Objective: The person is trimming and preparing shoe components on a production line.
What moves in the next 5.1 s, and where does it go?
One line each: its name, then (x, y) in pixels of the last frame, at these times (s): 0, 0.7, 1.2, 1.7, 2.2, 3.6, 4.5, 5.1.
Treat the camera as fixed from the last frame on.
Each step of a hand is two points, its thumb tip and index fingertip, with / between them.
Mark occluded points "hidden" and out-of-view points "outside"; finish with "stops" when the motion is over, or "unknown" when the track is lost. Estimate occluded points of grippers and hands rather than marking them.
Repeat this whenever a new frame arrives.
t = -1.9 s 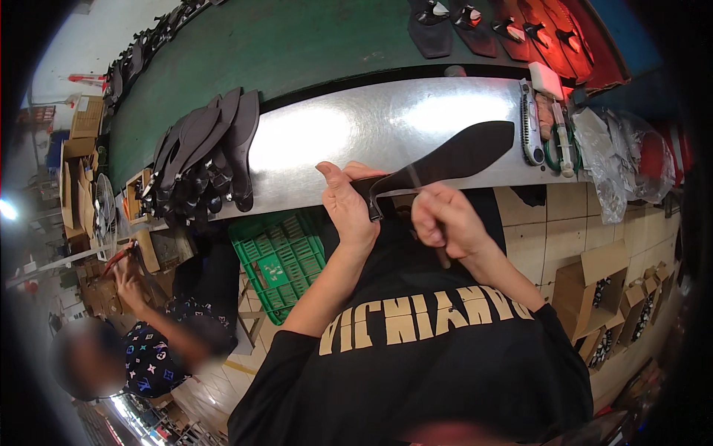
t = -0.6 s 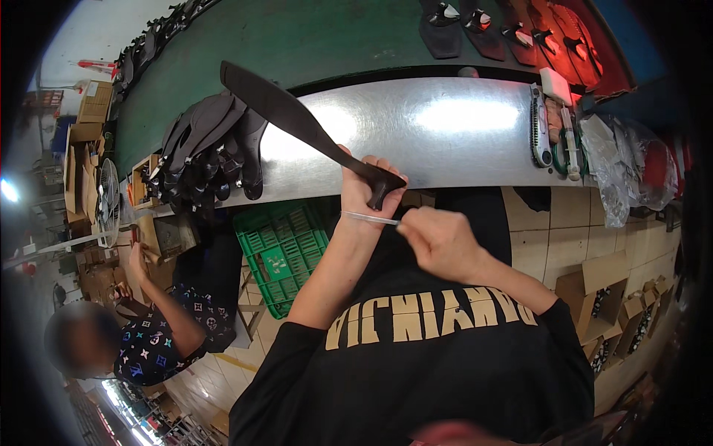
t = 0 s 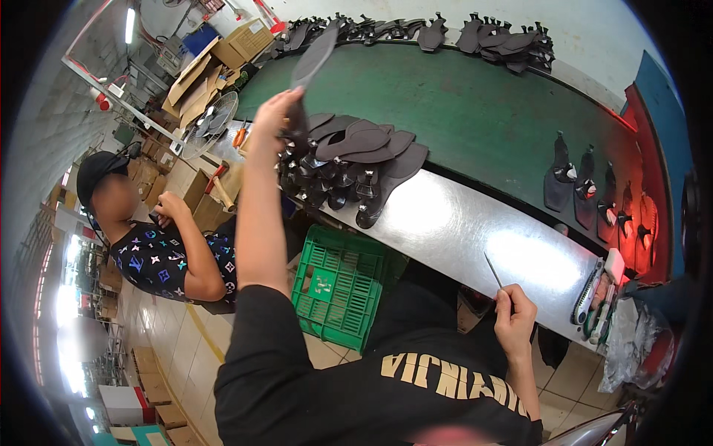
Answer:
wooden-handled metal awl: (502, 289) (548, 275) (558, 272) (577, 266) (574, 286) stops
black shoe sole with heel: (559, 178) (559, 178) (559, 171) (538, 255) (518, 286) (509, 310) (498, 308) (495, 314)
left hand: (299, 88)/(299, 94) (537, 172)/(528, 147) (558, 177)/(558, 165) (524, 248)/(532, 233) (486, 269)/(497, 250) (475, 293)/(498, 274) stops
right hand: (503, 293)/(501, 300) (553, 287)/(557, 274) (560, 283)/(565, 264) (564, 271)/(565, 260) (518, 312)/(536, 283) (506, 319)/(516, 294) (499, 314)/(500, 304) (484, 326)/(491, 313)

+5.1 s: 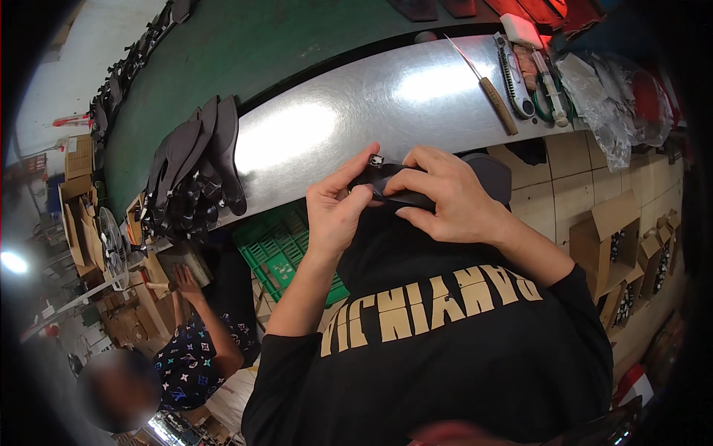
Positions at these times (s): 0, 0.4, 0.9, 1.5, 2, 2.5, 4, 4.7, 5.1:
wooden-handled metal awl: (485, 85) (485, 85) (485, 85) (485, 85) (485, 85) (473, 71) (380, 186) (375, 196) (395, 169)
black shoe sole with heel: (410, 187) (404, 184) (410, 183) (413, 192) (416, 205) (345, 125) (380, 133) (316, 135) (232, 111)
left hand: (369, 187)/(374, 150) (359, 181)/(370, 150) (363, 175)/(378, 155) (381, 181)/(388, 176) (376, 199)/(379, 188) (308, 176)/(317, 160) (262, 183)/(330, 168) (306, 150)/(332, 162) (210, 147)/(226, 140)
right hand: (407, 210)/(402, 193) (400, 204)/(401, 193) (412, 187)/(412, 170) (407, 193)/(416, 183) (408, 186)/(404, 184) (473, 91)/(473, 66) (390, 189)/(379, 184) (381, 201)/(381, 197) (396, 174)/(395, 179)

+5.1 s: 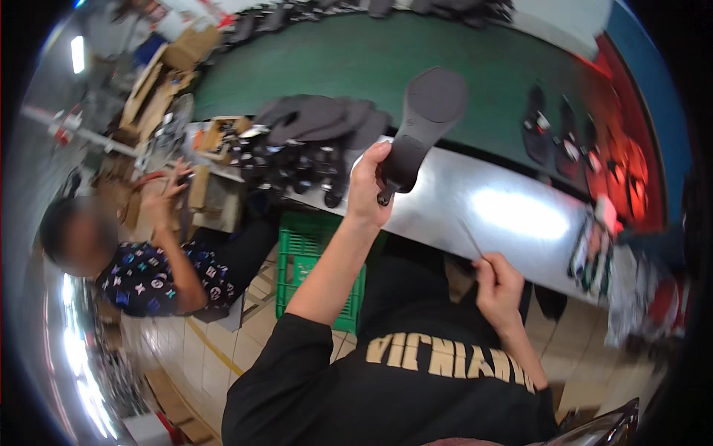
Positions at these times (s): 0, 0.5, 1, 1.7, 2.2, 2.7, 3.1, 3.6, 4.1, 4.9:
wooden-handled metal awl: (483, 259) (499, 248) (552, 225) (572, 214) (566, 234) stops
black shoe sole with heel: (418, 134) (240, 97) hidden hidden hidden hidden hidden hidden hidden hidden
black shoe sole with heel: (537, 128) (537, 128) (537, 128) (551, 164) (506, 241) (493, 255) (493, 255) (495, 262) stops
left hand: (380, 142)/(395, 149) (202, 108)/(227, 112) (451, 93)/(443, 77) (538, 153)/(538, 137) (464, 230)/(474, 207) (462, 240)/(473, 218) (462, 242)/(473, 219) (462, 254)/(477, 230) (445, 258)/(473, 238) (455, 257)/(484, 232)
right hand: (484, 262)/(480, 265) (502, 250)/(498, 256) (553, 241)/(560, 220) (575, 231)/(577, 205) (506, 267)/(525, 248) (498, 276)/(509, 247) (497, 276)/(508, 246) (500, 276)/(509, 246) (496, 280)/(505, 251) (490, 275)/(496, 251)

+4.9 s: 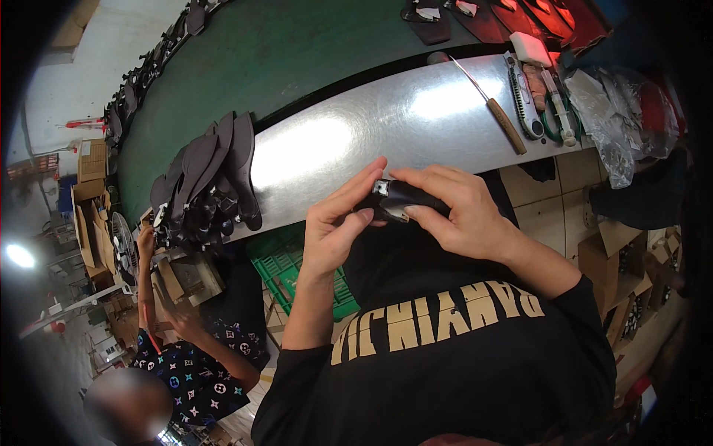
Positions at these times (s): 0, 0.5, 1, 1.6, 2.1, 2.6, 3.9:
wooden-handled metal awl: (490, 104) (490, 104) (490, 104) (490, 104) (490, 104) (490, 104) (403, 210)
black shoe sole with heel: (412, 197) (409, 202) (414, 207) (414, 207) (413, 208) (419, 211) (371, 139)
left hand: (368, 216)/(380, 172) (370, 214)/(380, 172) (381, 211)/(384, 173) (376, 209)/(383, 174) (372, 204)/(391, 181) (394, 204)/(399, 194) (340, 168)/(356, 166)
right hand: (416, 211)/(404, 184) (415, 209)/(408, 203) (419, 228)/(410, 215) (416, 228)/(414, 216) (421, 214)/(429, 203) (417, 212)/(427, 203) (409, 215)/(391, 176)

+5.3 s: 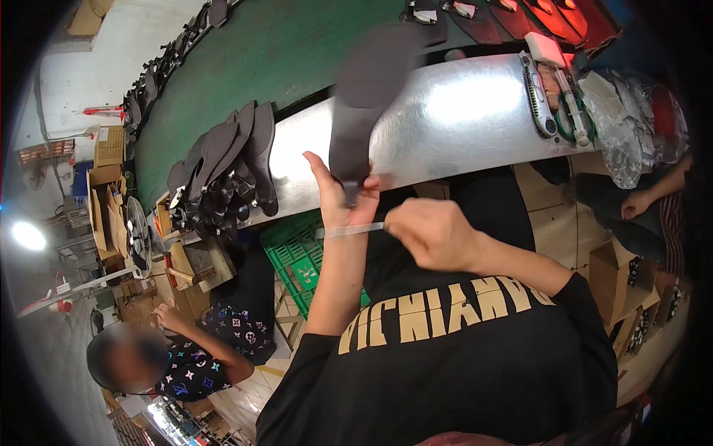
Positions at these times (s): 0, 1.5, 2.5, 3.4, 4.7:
wooden-handled metal awl: (385, 225) (379, 179) (499, 100) stops
black shoe sole with heel: (359, 123) (273, 102) hidden hidden hidden
black shoe sole with heel: (426, 19) (426, 19) (426, 19) (395, 2) (440, 164)
left hand: (300, 154)/(346, 161) (267, 125)/(281, 120) (355, 28)/(339, 9) (377, 13)/(369, 4) (388, 165)/(385, 136)
right hand: (400, 226)/(398, 223) (386, 183)/(361, 165) (444, 117)/(441, 105) (443, 108)/(438, 103) (458, 191)/(449, 148)

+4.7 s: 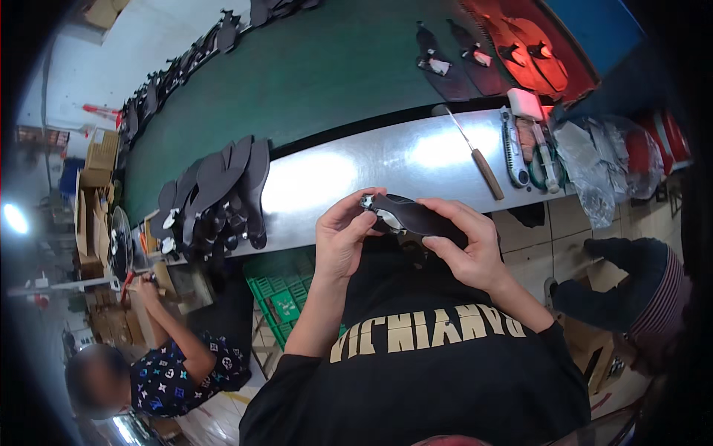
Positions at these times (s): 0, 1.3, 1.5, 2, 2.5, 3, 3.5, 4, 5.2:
wooden-handled metal awl: (475, 153) (475, 153) (475, 153) (475, 153) (475, 153) (475, 153) (475, 153) (475, 153) (412, 168)
black shoe sole with heel: (414, 219) (413, 235) (413, 239) (417, 238) (412, 238) (412, 243) (411, 242) (408, 248) (344, 161)
left hand: (370, 214)/(370, 188) (372, 238)/(372, 210) (368, 246)/(372, 218) (373, 243)/(383, 219) (374, 240)/(380, 209) (379, 240)/(385, 213) (364, 223)/(370, 196) (385, 237)/(392, 229) (305, 184)/(315, 183)
right hand: (430, 240)/(424, 204) (423, 250)/(408, 215) (416, 252)/(405, 220) (415, 249)/(402, 217) (411, 245)/(406, 238) (406, 263)/(407, 248) (408, 257)/(405, 241) (412, 252)/(411, 229) (420, 179)/(414, 169)

